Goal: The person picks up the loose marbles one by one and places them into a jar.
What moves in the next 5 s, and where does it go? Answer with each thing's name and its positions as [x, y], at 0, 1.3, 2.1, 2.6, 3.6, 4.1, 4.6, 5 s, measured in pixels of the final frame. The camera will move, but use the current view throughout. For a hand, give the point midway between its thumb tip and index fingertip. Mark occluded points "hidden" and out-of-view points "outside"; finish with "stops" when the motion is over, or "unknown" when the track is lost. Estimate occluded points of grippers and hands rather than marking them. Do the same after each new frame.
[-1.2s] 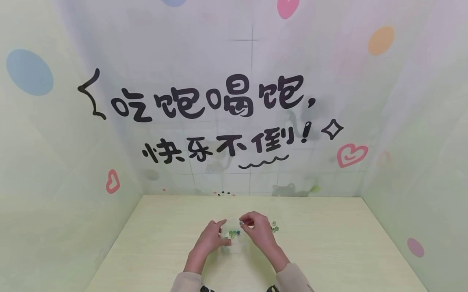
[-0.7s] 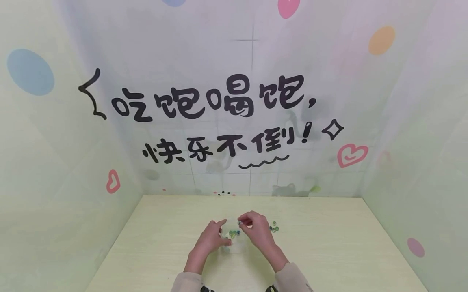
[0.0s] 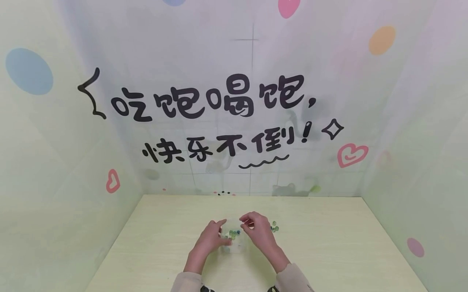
right hand: [234, 222] [248, 221] [257, 220] [267, 219] [271, 220] [271, 225] stops

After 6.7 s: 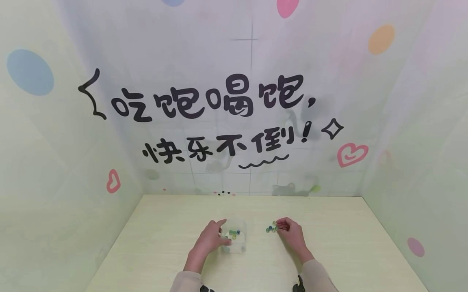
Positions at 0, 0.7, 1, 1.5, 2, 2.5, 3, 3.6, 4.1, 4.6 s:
pale green glass marble: [277, 227] [278, 226] [278, 226] [278, 225] [274, 223] [261, 222] [246, 225] [238, 234] [239, 235] hidden
right hand: [271, 227] [271, 225] [272, 224] [272, 223] [269, 222] [254, 220] [240, 223] [232, 233] [233, 233] [236, 231]

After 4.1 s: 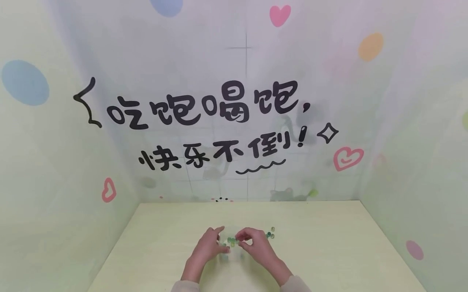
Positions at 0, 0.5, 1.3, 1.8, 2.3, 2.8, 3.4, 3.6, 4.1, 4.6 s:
right hand: [231, 240] [234, 237] [257, 227] [265, 229] [266, 232] stops

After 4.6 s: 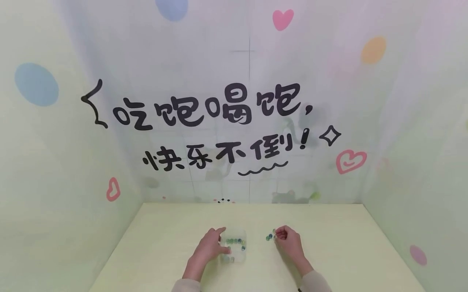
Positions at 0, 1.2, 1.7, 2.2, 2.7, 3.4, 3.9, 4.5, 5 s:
light green glass marble: [274, 235] [255, 234] [241, 237] [237, 239] hidden hidden hidden hidden hidden
right hand: [270, 236] [249, 232] [235, 236] [231, 238] [233, 238] [245, 234] [254, 229] [266, 223] [269, 226]

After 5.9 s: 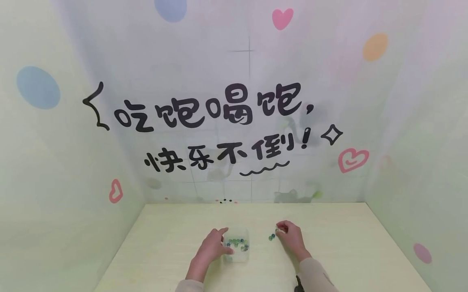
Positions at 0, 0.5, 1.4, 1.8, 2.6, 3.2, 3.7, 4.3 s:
clear greenish glass marble: [277, 231] [277, 231] [273, 226] [260, 227] [243, 234] hidden hidden hidden
right hand: [270, 228] [269, 229] [266, 226] [253, 226] [236, 233] [247, 229] [258, 227] [267, 226]

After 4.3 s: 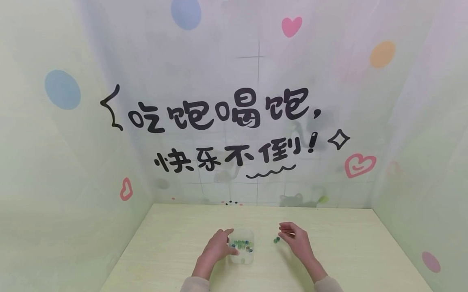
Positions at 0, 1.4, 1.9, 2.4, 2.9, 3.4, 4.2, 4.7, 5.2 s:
dark blue glass marble: [278, 238] [278, 238] [278, 238] [278, 238] [278, 238] [277, 236] [267, 230] [258, 232] [252, 235]
right hand: [273, 229] [273, 236] [272, 237] [271, 237] [271, 238] [271, 236] [261, 228] [251, 230] [245, 233]

